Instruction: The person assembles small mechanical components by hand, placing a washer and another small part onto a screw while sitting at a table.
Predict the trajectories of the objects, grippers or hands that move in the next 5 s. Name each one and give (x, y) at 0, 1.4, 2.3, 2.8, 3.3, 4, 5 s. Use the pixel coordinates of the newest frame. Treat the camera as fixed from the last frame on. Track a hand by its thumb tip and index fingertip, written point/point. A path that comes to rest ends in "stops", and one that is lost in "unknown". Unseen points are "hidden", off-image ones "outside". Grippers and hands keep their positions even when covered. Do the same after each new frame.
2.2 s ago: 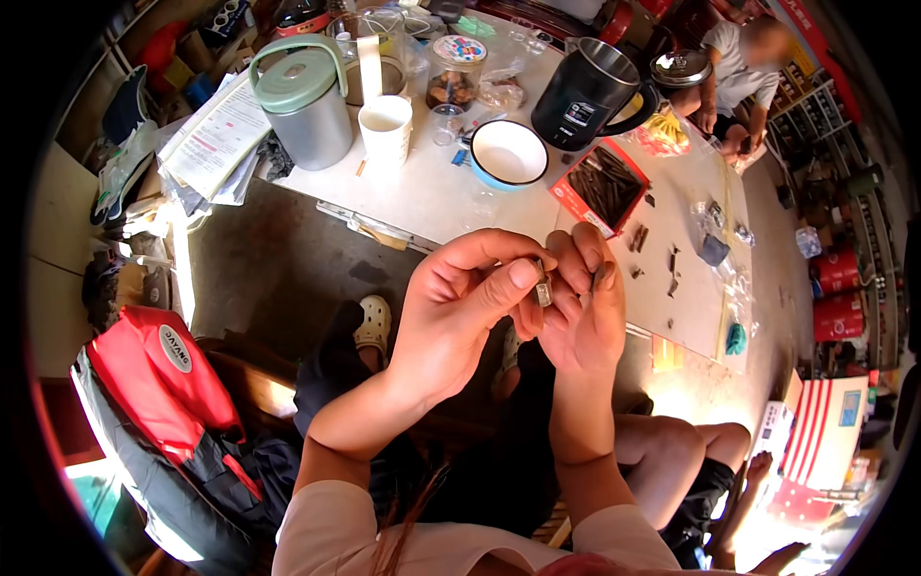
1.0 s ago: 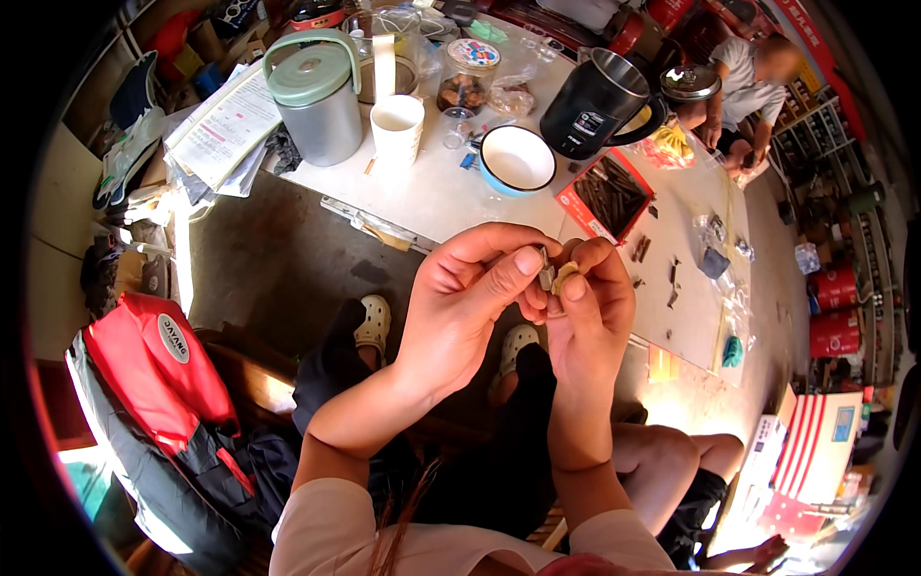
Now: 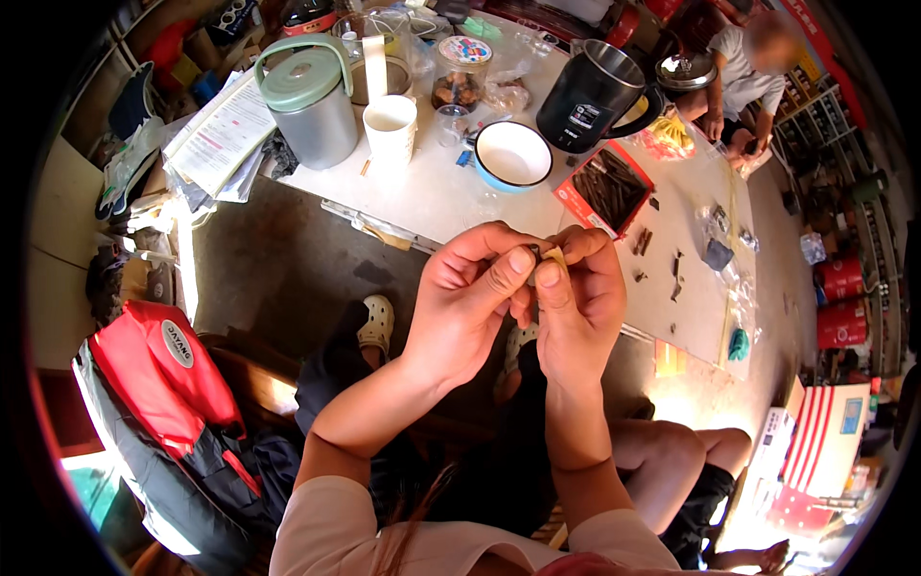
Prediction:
small piece of sandpaper: (554, 258) (545, 261) (573, 261) (556, 261) (545, 258) (548, 245) (539, 286)
left hand: (518, 251)/(535, 247) (520, 246)/(538, 247) (513, 246)/(541, 238) (503, 228)/(535, 232) (516, 241)/(539, 238) stops
right hand: (544, 269)/(560, 257) (538, 268)/(560, 259) (589, 268)/(568, 251) (572, 262)/(563, 253) (535, 263)/(554, 257) (543, 252)/(562, 248) (555, 281)/(559, 257)

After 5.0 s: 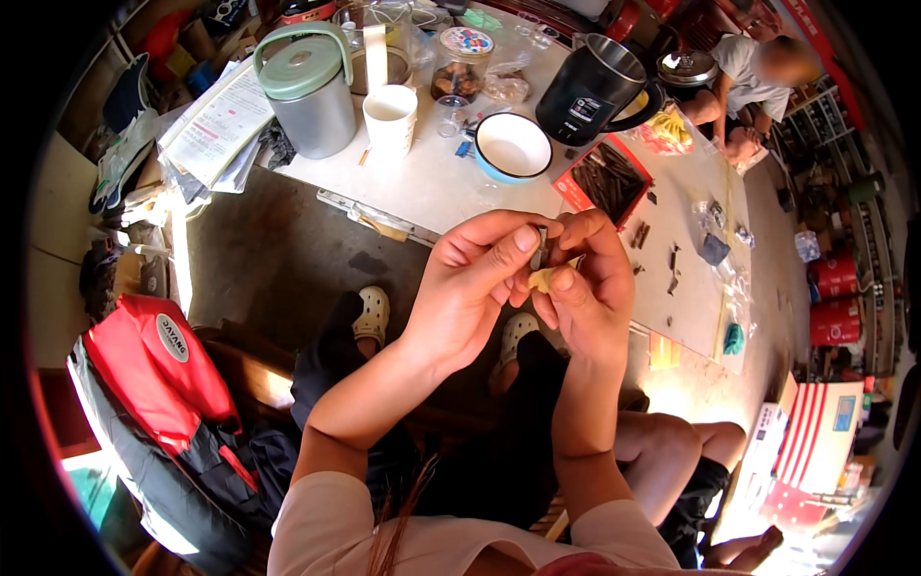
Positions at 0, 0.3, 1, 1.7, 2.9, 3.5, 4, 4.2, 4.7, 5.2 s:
small metal part: (540, 249) (544, 250) (535, 247) (538, 243) (532, 240) (536, 237) (544, 235) (523, 231) (531, 234) (531, 227)
small piece of sandpaper: (548, 276) (552, 269) (535, 273) (533, 268) (528, 264) (533, 259) (544, 252) (521, 256) (533, 250) (533, 243)
left hand: (524, 233)/(546, 227) (527, 234)/(551, 234) (519, 229)/(546, 230) (519, 234)/(542, 234) (517, 229)/(539, 231) (515, 227)/(540, 230) (527, 230)/(551, 230) (507, 215)/(533, 221) (513, 223)/(541, 230) (515, 223)/(541, 228)
right hand: (565, 271)/(567, 247) (549, 267)/(566, 247) (548, 263)/(563, 258) (539, 262)/(560, 262) (539, 256)/(562, 257) (536, 253)/(560, 254) (543, 248)/(566, 249) (526, 251)/(551, 251) (541, 247)/(560, 248) (539, 238)/(560, 242)

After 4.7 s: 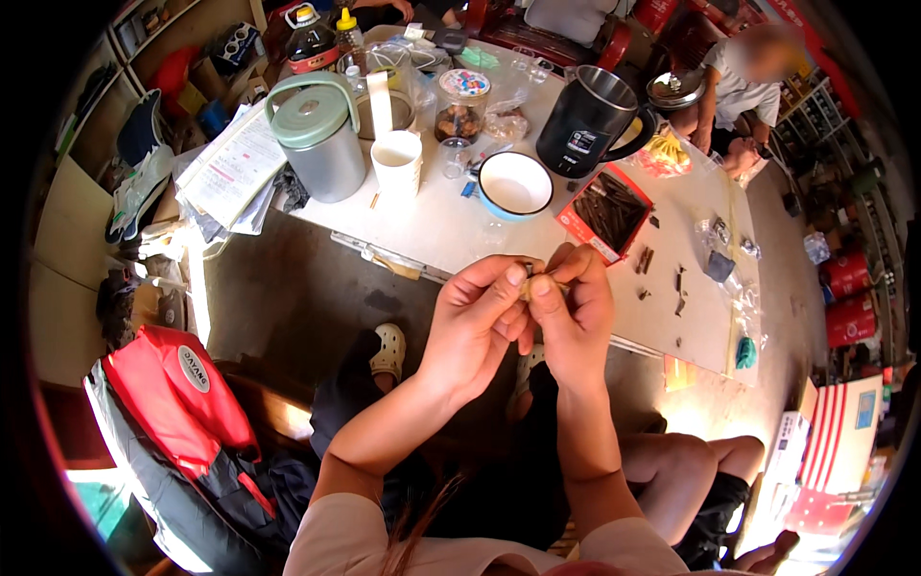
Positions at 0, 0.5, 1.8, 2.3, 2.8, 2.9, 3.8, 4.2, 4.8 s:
small metal part: (528, 272) (529, 265) (510, 289) (551, 318) (536, 299) (531, 295) (543, 300) hidden hidden
small piece of sandpaper: (531, 287) (531, 280) (552, 309) (574, 308) (567, 281) (563, 281) (590, 281) (601, 281) (545, 271)
left hand: (511, 263)/(537, 268) (514, 262)/(539, 265) (487, 274)/(518, 260) (529, 304)/(554, 290) (512, 292)/(536, 270) (506, 289)/(530, 266) (525, 289)/(547, 275) (536, 277)/(554, 283) (531, 283)/(530, 267)
right hand: (537, 284)/(556, 283) (536, 275)/(556, 278) (561, 320)/(575, 321) (570, 310)/(589, 305) (574, 283)/(582, 270) (573, 283)/(580, 271) (589, 276)/(585, 264) (634, 249)/(585, 243) (585, 280)/(557, 259)

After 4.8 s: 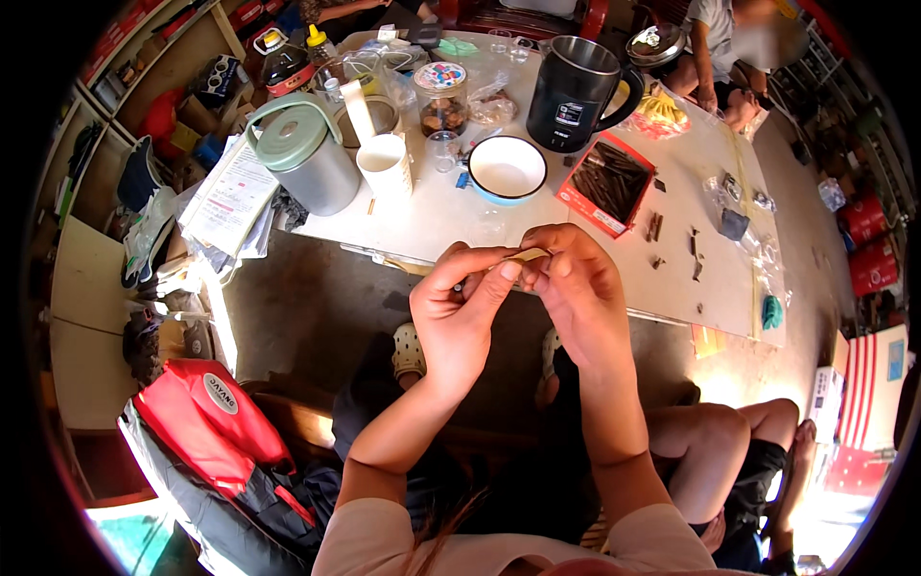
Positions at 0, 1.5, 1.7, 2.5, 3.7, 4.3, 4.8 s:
small metal part: hidden hidden (459, 307) (485, 244) (523, 287) (516, 283) (526, 286)
small piece of sandpaper: (528, 256) (529, 275) (532, 280) (566, 237) (554, 289) (540, 290) (533, 300)
left hand: (517, 271)/(513, 254) (514, 283)/(510, 262) (515, 289)/(512, 275) (472, 238)/(490, 220) (496, 271)/(524, 271) (500, 271)/(518, 278) (504, 277)/(524, 284)
right hand: (568, 262)/(538, 242) (541, 280)/(550, 270) (538, 283)/(550, 275) (580, 242)/(568, 236) (553, 294)/(549, 276) (532, 288)/(549, 279) (534, 294)/(554, 289)

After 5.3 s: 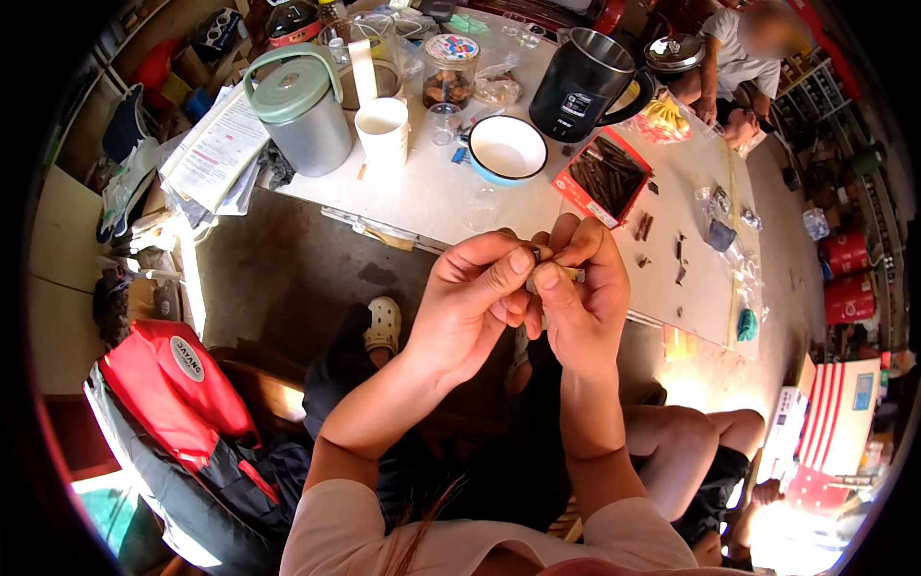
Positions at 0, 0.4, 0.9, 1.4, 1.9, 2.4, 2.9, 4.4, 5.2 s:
small metal part: (535, 261) (520, 264) (531, 281) (527, 263) (539, 272) (544, 271) (547, 268) (528, 262) (528, 259)
small piece of sandpaper: (551, 275) (543, 282) (572, 289) (551, 278) (548, 291) (550, 287) (552, 284) (538, 277) (552, 291)
left hand: (513, 248)/(531, 252) (506, 245)/(524, 254) (506, 250)/(536, 263) (501, 242)/(536, 250) (522, 256)/(538, 262) (522, 256)/(539, 267) (521, 261)/(534, 272) (515, 250)/(529, 258) (507, 235)/(537, 243)
right hand: (533, 273)/(558, 270) (526, 278)/(554, 273) (571, 294)/(574, 277) (542, 283)/(563, 270) (542, 289)/(572, 284) (545, 287)/(572, 281) (542, 284)/(574, 277) (528, 279)/(558, 275) (541, 287)/(567, 283)

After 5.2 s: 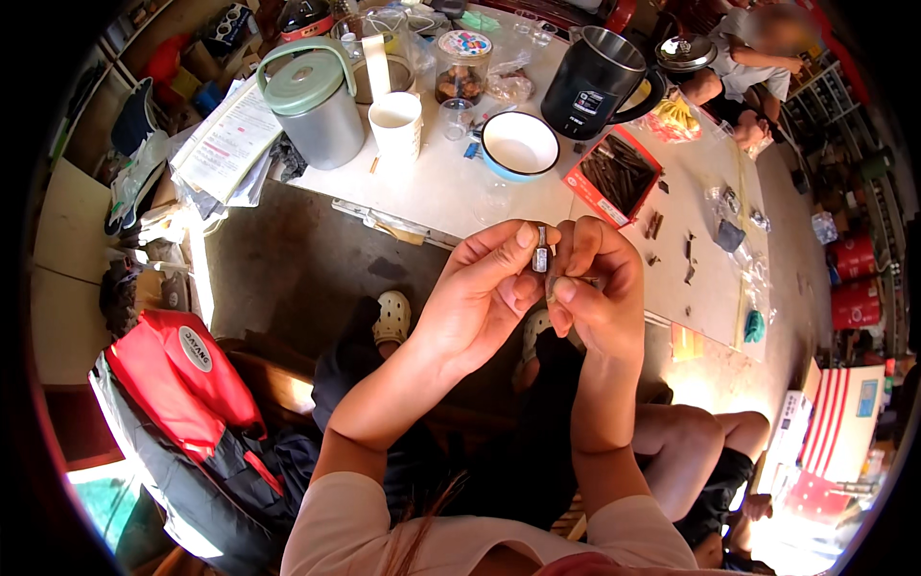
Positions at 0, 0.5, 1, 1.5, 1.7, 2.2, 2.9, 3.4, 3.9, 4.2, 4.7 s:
small metal part: (541, 252) (550, 248) (547, 264) (554, 253) (546, 257) (554, 252) (559, 246) (558, 246) (552, 250) (551, 248) (558, 244)
small piece of sandpaper: (564, 284) (552, 265) (573, 283) (557, 268) (551, 272) (578, 262) (566, 262) (560, 266) (554, 274) (555, 271) (566, 259)
left hand: (521, 228)/(550, 236) (527, 235)/(547, 244) (529, 238)/(545, 239) (536, 247)/(548, 250) (532, 246)/(545, 247) stops
right hand: (553, 280)/(579, 276) (550, 263)/(576, 259) (556, 277)/(584, 273) (551, 266)/(579, 260) (550, 265)/(576, 264) (566, 257)/(591, 258) (558, 259)/(583, 259) (557, 262)/(585, 261) (550, 265)/(579, 265) (552, 263)/(579, 262) (555, 258)/(579, 254)

